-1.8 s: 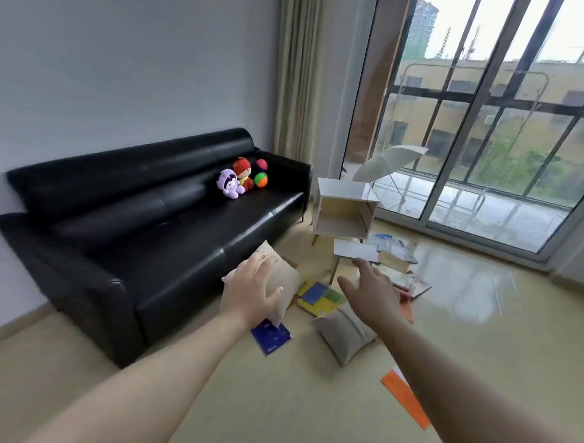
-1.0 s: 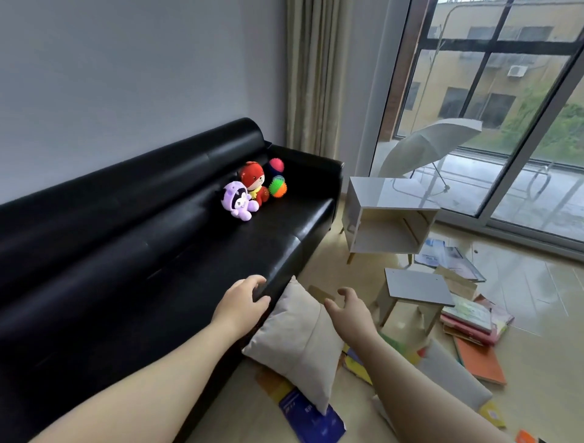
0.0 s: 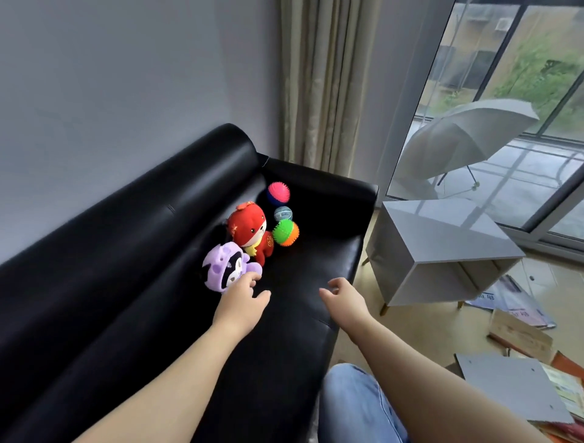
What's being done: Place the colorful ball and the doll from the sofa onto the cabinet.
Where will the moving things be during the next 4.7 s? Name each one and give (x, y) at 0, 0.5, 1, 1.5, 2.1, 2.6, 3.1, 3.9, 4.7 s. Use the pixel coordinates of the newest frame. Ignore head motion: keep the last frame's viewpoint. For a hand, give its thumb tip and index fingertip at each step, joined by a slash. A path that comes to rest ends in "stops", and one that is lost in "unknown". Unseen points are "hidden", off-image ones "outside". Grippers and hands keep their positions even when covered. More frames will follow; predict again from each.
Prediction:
orange and green spiky ball: (287, 233) (287, 233) (288, 229) (283, 230) (267, 205) (261, 202) (263, 251) outside outside
pink and blue spiky ball: (278, 194) (278, 194) (278, 194) (278, 192) (290, 192) (291, 186) (309, 248) outside hidden
left hand: (266, 288)/(260, 270) (285, 201)/(281, 198) (293, 208)/(283, 209) (292, 218)/(275, 211) (262, 186)/(260, 200) (254, 184)/(255, 199) (254, 224)/(251, 241) outside unknown
right hand: (320, 286)/(327, 279) (309, 200)/(311, 201) (295, 190)/(296, 190) (277, 190)/(282, 182) (294, 184)/(295, 185) (291, 172)/(297, 180) (313, 231)/(317, 240) outside unknown

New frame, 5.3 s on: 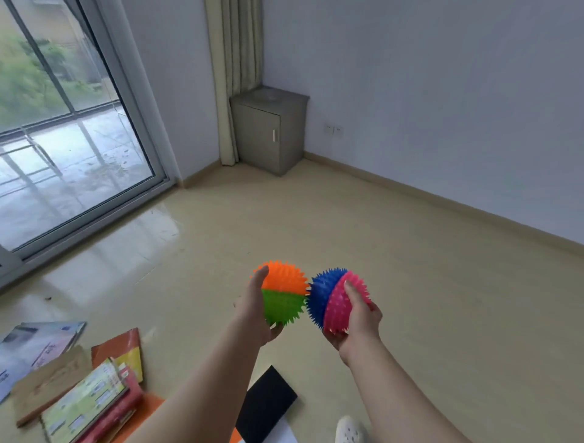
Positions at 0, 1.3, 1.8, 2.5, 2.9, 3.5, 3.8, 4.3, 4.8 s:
orange and green spiky ball: (279, 293) (272, 101) (259, 81) (259, 81) (261, 91) (261, 90) (261, 90) (261, 90) hidden
pink and blue spiky ball: (338, 300) (295, 99) (278, 78) (275, 77) (274, 85) (274, 82) (274, 82) hidden hidden
left hand: (270, 267)/(265, 290) (267, 81)/(268, 98) (255, 63)/(256, 78) (258, 66)/(256, 76) (263, 80)/(258, 87) (259, 74)/(259, 76) (247, 66)/(248, 65) (225, 86)/(226, 85) (221, 120)/(222, 118)
right hand: (341, 283)/(355, 299) (296, 84)/(299, 100) (277, 65)/(280, 82) (273, 69)/(279, 77) (270, 79)/(276, 88) (271, 75)/(272, 72) (254, 69)/(255, 65) (229, 83)/(230, 84) (218, 115)/(219, 115)

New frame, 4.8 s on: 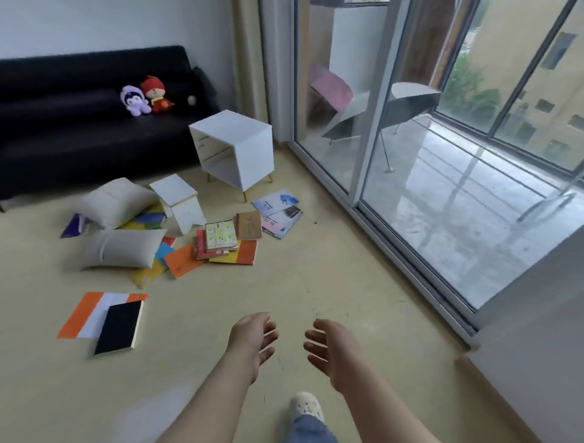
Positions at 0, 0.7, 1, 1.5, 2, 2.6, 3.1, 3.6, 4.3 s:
left hand: (267, 315)/(272, 317) (127, 200)/(130, 202) (81, 188)/(85, 188) (130, 144)/(129, 143) (167, 104)/(169, 103) (173, 81)/(174, 80) (156, 74)/(156, 73) (146, 67)/(147, 66) (128, 69)/(129, 73)
right hand: (315, 325)/(310, 326) (158, 196)/(156, 198) (114, 180)/(114, 183) (155, 151)/(152, 150) (194, 110)/(192, 109) (192, 88)/(191, 90) (170, 78)/(169, 80) (161, 71)/(161, 74) (149, 64)/(147, 64)

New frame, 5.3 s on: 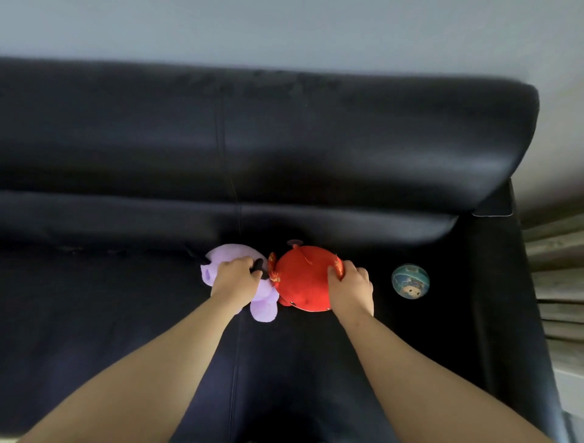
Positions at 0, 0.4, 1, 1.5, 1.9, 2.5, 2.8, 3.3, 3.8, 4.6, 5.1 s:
purple plush doll: (240, 279) (276, 321) (421, 407) outside outside hidden hidden hidden hidden hidden hidden
red plush doll: (308, 279) (353, 328) outside outside outside hidden hidden hidden hidden hidden hidden
left hand: (256, 263)/(250, 268) (258, 296)/(257, 310) (478, 426)/(459, 416) outside unknown
right hand: (333, 263)/(336, 261) (382, 314)/(373, 321) outside unknown

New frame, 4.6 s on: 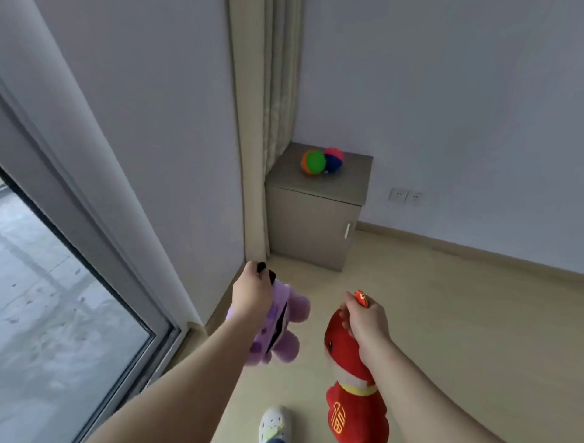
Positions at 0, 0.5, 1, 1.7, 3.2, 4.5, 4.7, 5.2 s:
purple plush doll: (274, 322) (277, 191) (294, 113) (307, 97) (314, 130) stops
red plush doll: (352, 376) (317, 233) (334, 144) (344, 119) (338, 144) stops
left hand: (261, 270)/(269, 279) (264, 155)/(267, 159) (284, 82)/(286, 88) (308, 71)/(309, 75) (314, 117)/(316, 119) (325, 108)/(324, 113) (309, 111)/(304, 111) (243, 152)/(234, 153)
right hand: (345, 295)/(341, 310) (329, 174)/(326, 180) (344, 95)/(341, 101) (359, 80)/(359, 82) (341, 118)/(345, 109) (349, 104)/(347, 105) (326, 109)/(324, 113) (257, 143)/(254, 147)

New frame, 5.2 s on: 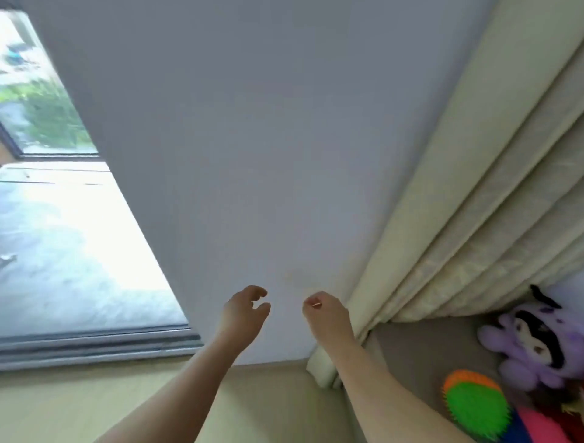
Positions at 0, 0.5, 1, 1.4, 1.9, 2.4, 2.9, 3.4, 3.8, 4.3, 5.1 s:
left hand: (264, 299)/(264, 286) outside outside outside unknown
right hand: (307, 301)/(300, 302) outside outside outside outside unknown

